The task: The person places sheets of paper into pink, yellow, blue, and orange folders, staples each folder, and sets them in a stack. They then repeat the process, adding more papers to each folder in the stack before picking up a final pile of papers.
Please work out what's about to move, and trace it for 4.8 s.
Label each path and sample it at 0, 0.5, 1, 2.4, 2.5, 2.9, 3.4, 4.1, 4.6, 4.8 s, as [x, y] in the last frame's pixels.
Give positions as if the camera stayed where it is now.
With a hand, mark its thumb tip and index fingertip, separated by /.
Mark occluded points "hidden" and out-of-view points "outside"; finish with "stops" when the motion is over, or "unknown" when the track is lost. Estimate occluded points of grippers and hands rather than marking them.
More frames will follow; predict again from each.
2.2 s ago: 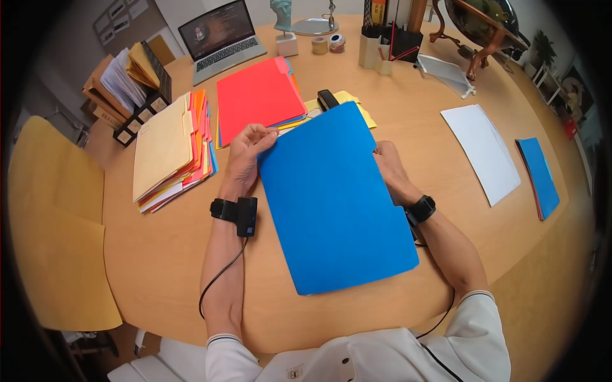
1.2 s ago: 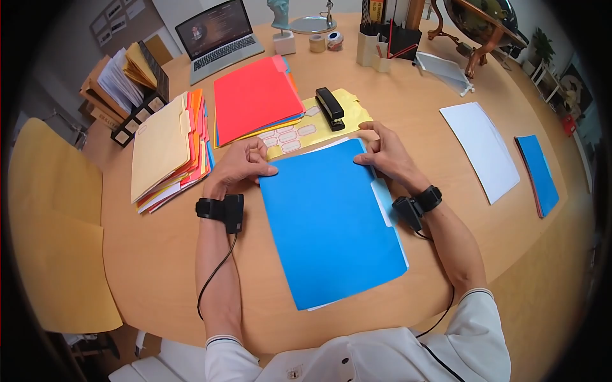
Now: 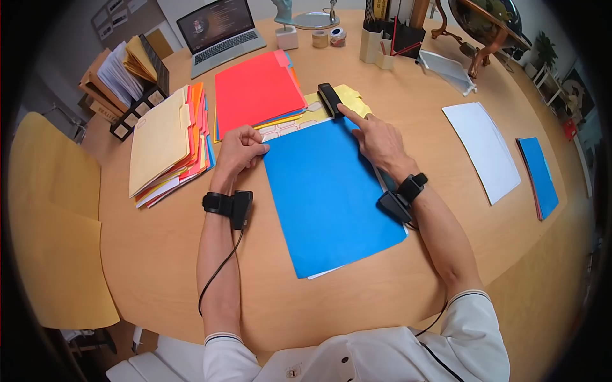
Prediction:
blue file folder: [331, 198] [331, 198] [329, 203] [170, 79] [161, 96] [153, 136] [158, 142] stops
left hand: [268, 148]/[259, 143] [270, 136]/[266, 139] [275, 147]/[275, 147] [181, 129]/[198, 130] [176, 140]/[193, 136] [173, 150]/[190, 147] [230, 120]/[225, 126] [245, 129]/[226, 129] [244, 135]/[219, 133] [242, 133]/[219, 131]
right hand: [357, 133]/[341, 107] [356, 134]/[353, 98] [358, 139]/[361, 139] [396, 100]/[387, 99] [395, 101]/[386, 100] [391, 104]/[386, 101] [390, 106]/[385, 101] [388, 108]/[382, 105] [385, 109]/[379, 109] [385, 109]/[378, 109]

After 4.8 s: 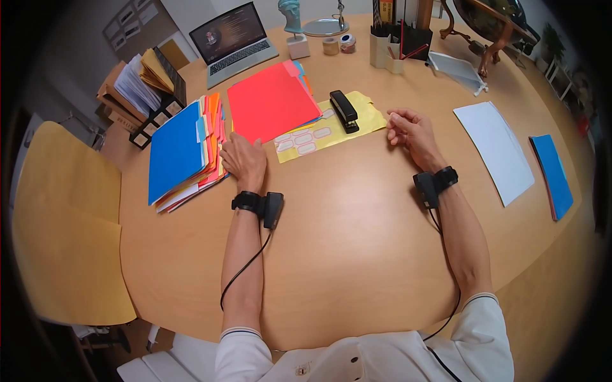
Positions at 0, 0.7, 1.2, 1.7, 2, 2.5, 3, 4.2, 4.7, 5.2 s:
pink-red file folder: [271, 101] [271, 101] [268, 100] [275, 98] [291, 104] [292, 78] [358, 136] [294, 213] [299, 219] [298, 218]
left hand: [258, 141]/[236, 140] [256, 135]/[241, 137] [250, 137]/[230, 131] [239, 134]/[238, 130] [250, 140]/[248, 127] [246, 146]/[244, 130] [286, 167]/[291, 157] [237, 127]/[256, 154] stops
right hand: [394, 114]/[389, 114] [391, 117]/[386, 116] [390, 118]/[385, 118] [388, 116]/[384, 118] [390, 108]/[381, 112] [391, 109]/[378, 110] [430, 92]/[411, 89] [385, 127]/[381, 138] [479, 138]/[479, 134] [483, 130]/[486, 131]

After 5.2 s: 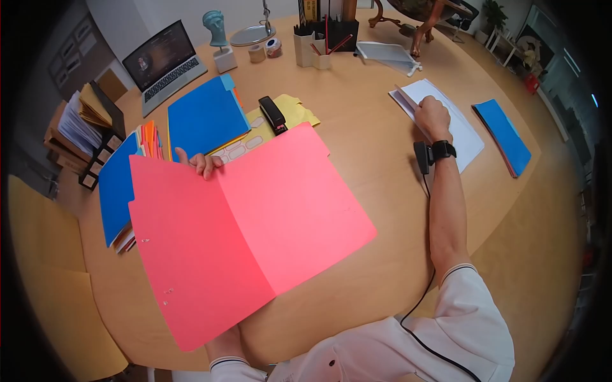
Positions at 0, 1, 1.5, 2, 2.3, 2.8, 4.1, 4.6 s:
pink-red file folder: [247, 232] [242, 234] [240, 236] [241, 237] [242, 237] [240, 237] [299, 220] [292, 208]
white sheet of paper: [446, 122] [282, 171] [292, 214] [288, 221] [282, 220] [284, 218] [326, 291] [321, 274]
left hand: [175, 149]/[195, 175] [178, 149]/[200, 174] [177, 148]/[201, 175] [177, 148]/[201, 173] [178, 149]/[203, 173] [188, 142]/[215, 171] [252, 175]/[245, 169] [226, 172]/[212, 168]
right hand: [420, 108]/[424, 108] [328, 100]/[329, 111] [308, 158]/[320, 163] [310, 163]/[324, 168] [308, 169]/[320, 177] [308, 166]/[319, 175] [308, 147]/[311, 136] [298, 143]/[296, 111]

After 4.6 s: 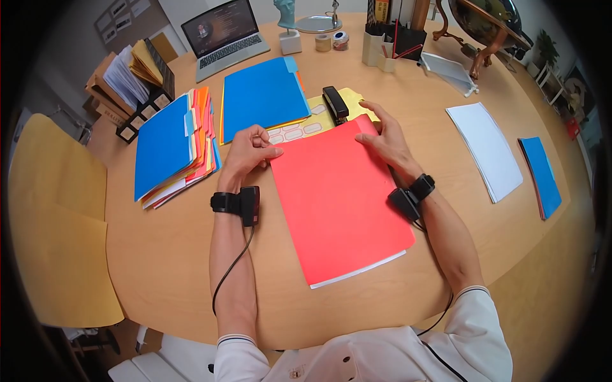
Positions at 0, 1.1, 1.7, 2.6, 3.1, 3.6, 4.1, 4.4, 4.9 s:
pink-red file folder: [339, 201] [336, 201] [335, 198] [336, 201] [334, 203] [347, 94] [328, 85] [195, 67] [163, 139]
white sheet of paper: [360, 270] [357, 266] [357, 262] [356, 266] [353, 273] [297, 122] [264, 121] [167, 132] hidden
left hand: [281, 151]/[268, 144] [277, 150]/[266, 149] [275, 147]/[263, 146] [272, 138]/[269, 139] [280, 146]/[279, 147] [234, 119]/[273, 124] [302, 138]/[298, 148] [200, 112]/[219, 123] [152, 157]/[176, 161]
right hand: [358, 138]/[361, 107] [356, 135]/[343, 109] [356, 128]/[343, 98] [353, 132]/[358, 95] [355, 142]/[357, 130] [409, 100]/[407, 95] [401, 98]/[395, 97] stops

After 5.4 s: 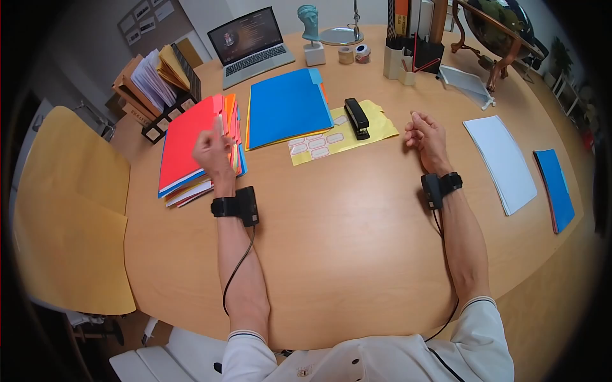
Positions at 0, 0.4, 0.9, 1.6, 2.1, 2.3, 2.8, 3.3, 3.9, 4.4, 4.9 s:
blue file folder: [288, 107] [290, 106] [292, 112] [287, 109] [321, 79] [361, 109] [375, 135] [356, 199] [356, 201] [345, 198] [311, 215]
left hand: [216, 119]/[219, 140] [267, 147]/[265, 132] [280, 145]/[247, 141] [254, 137]/[252, 142] [292, 133]/[289, 128] [310, 152]/[309, 145] [320, 169]/[317, 163] [285, 118]/[288, 117] [309, 130]/[311, 143] [262, 118]/[279, 146] [248, 128]/[273, 154]
right hand: [415, 114]/[411, 115] [414, 115]/[410, 116] [412, 116]/[408, 117] [410, 117]/[407, 118] [415, 111]/[404, 117] [423, 108]/[406, 113] [442, 108]/[428, 108] [389, 140]/[382, 144] [380, 142]/[370, 144] [381, 136]/[375, 141] [466, 129]/[474, 129]

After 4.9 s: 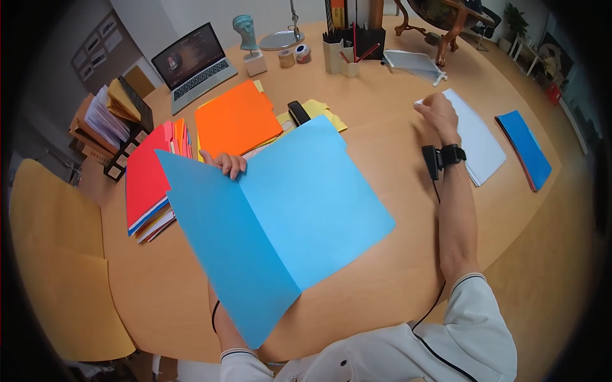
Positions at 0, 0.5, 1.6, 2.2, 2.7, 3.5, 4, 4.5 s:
blue file folder: [269, 227] [270, 234] hidden [268, 234] [260, 231] [273, 222] [318, 219] [317, 213]
white sheet of paper: [469, 137] [465, 135] [466, 134] [430, 78] [311, 191] [318, 206] [313, 299] [328, 289]
right hand: [418, 109]/[426, 107] [439, 120]/[440, 117] [438, 119]/[438, 119] [440, 69]/[440, 72] [332, 120]/[331, 129] [318, 166]/[327, 171] [331, 144]/[342, 160] [330, 153]/[335, 122]

